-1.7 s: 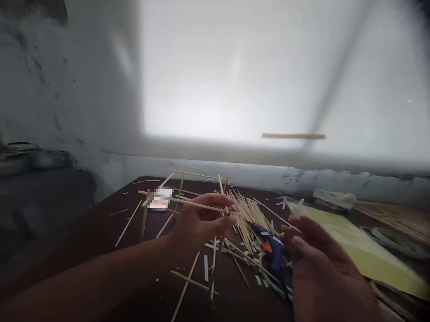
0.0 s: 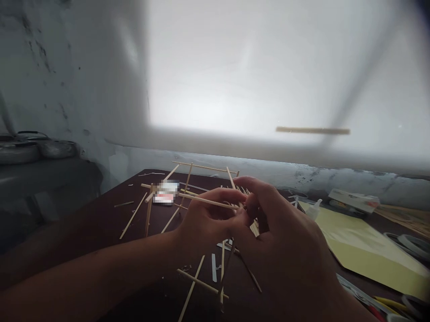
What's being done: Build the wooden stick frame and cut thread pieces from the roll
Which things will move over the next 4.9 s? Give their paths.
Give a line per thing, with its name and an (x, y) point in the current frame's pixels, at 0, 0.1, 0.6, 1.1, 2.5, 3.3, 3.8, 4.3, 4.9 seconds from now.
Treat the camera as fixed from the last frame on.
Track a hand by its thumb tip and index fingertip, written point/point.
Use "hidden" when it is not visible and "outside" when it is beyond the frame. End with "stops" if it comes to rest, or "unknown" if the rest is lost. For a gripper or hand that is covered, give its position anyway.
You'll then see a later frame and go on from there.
left hand: (253, 219)/(248, 200) (254, 221)/(249, 201) (254, 220)/(249, 202) (254, 220)/(249, 200) (252, 218)/(248, 200) (249, 222)/(244, 201) (251, 222)/(245, 200) (229, 201)/(246, 202) (235, 205)/(247, 202)
right hand: (246, 212)/(236, 180) (247, 213)/(236, 181) (246, 213)/(236, 180) (246, 213)/(237, 182) (244, 212)/(240, 182) (243, 213)/(242, 188) (251, 244)/(257, 241) (242, 244)/(245, 234) (241, 254)/(246, 222)

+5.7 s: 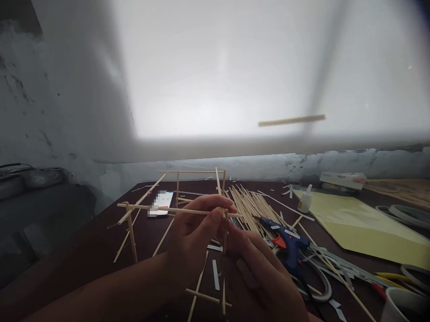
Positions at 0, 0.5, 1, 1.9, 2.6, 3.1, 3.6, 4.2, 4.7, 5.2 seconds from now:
right hand: (233, 261)/(229, 227) (236, 263)/(235, 231) (235, 263)/(235, 229) (233, 264)/(231, 227) (236, 267)/(232, 233) (237, 265)/(235, 233) (235, 265)/(234, 232) (236, 266)/(233, 233) (234, 265)/(233, 231) (236, 264)/(234, 228)

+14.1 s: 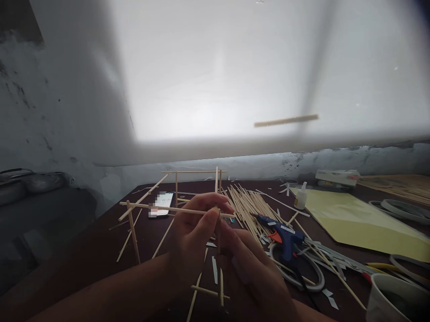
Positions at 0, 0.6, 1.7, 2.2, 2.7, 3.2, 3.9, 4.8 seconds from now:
left hand: (212, 206)/(227, 202) (212, 206)/(227, 202) (211, 202)/(227, 203) (213, 203)/(226, 203) (214, 204)/(226, 203) (214, 204)/(226, 203) (213, 203)/(226, 202) (236, 224)/(231, 205)
right hand: (229, 263)/(223, 227) (230, 261)/(226, 223) (227, 262)/(224, 224) (228, 259)/(222, 223) (227, 263)/(224, 222) (227, 261)/(219, 221) (229, 261)/(221, 225) (235, 221)/(236, 208)

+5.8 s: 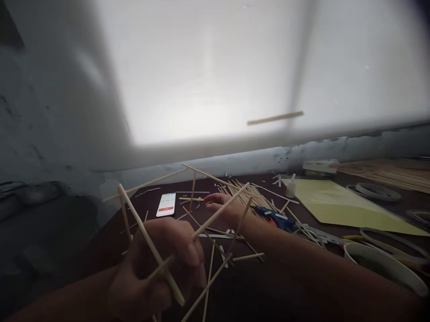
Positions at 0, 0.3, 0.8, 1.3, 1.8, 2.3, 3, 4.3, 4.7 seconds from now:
wooden stick cube frame: (180, 241) (178, 248) (200, 246) (198, 231) (184, 225) (177, 225) (180, 224) (183, 220) (184, 221)
left hand: (175, 292)/(197, 262) (163, 281)/(188, 254) (139, 242)/(167, 249) (144, 192)/(169, 201) (145, 179)/(152, 185) (146, 182)/(154, 187) (123, 154)/(126, 149) (207, 208)/(218, 203) (209, 208)/(220, 202)
right hand: (205, 202)/(204, 202) (219, 215)/(217, 215) (213, 200)/(214, 188) (226, 186)/(226, 177) (218, 190)/(220, 176) (203, 206)/(209, 186) (204, 209)/(213, 189) (213, 208)/(221, 187) (218, 208)/(222, 192)

